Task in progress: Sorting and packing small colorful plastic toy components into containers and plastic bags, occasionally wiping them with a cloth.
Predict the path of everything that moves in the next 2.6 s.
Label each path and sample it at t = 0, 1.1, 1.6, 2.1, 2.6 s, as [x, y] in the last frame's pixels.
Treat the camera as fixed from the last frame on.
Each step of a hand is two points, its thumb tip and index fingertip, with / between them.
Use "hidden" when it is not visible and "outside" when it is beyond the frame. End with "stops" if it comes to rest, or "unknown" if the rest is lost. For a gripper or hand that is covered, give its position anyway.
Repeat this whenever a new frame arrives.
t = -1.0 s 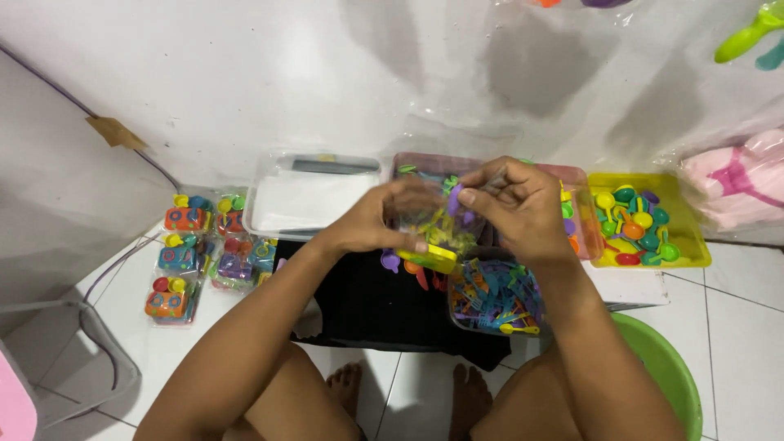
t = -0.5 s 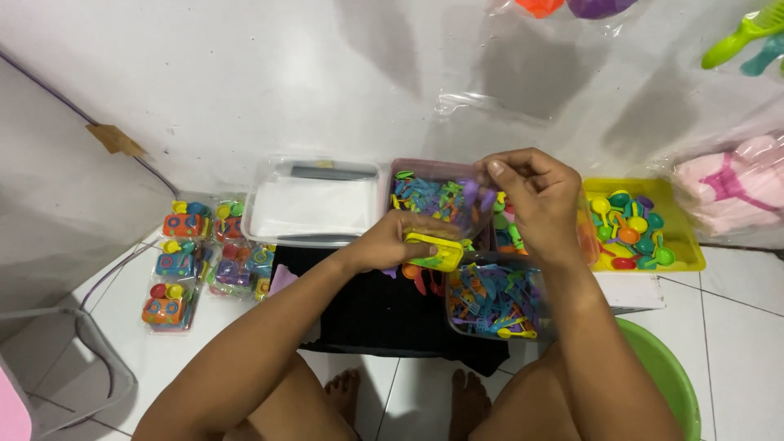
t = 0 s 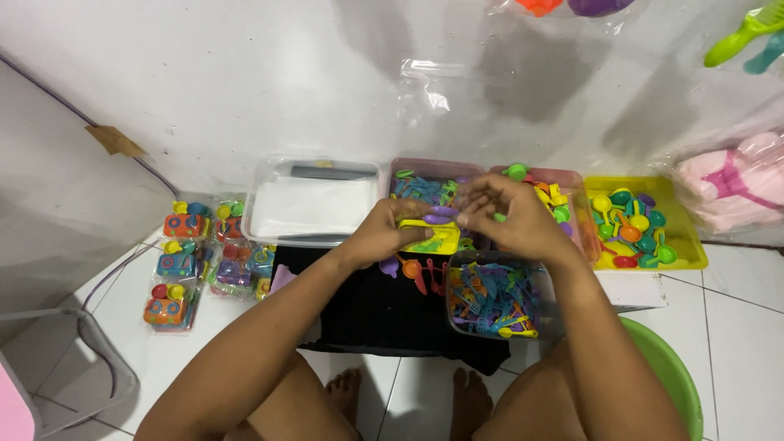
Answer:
clear plastic bag with yellow toy stove and purple pieces: [431, 225] [430, 205] [436, 206] stops
left hand: [428, 236]/[435, 214] [415, 186]/[424, 195] [426, 195]/[430, 189] [424, 184]/[432, 189] [419, 194]/[431, 197]
right hand: [459, 225]/[463, 194] [450, 197]/[455, 180] [452, 193]/[458, 179] [463, 180]/[465, 172] [463, 188]/[463, 178]

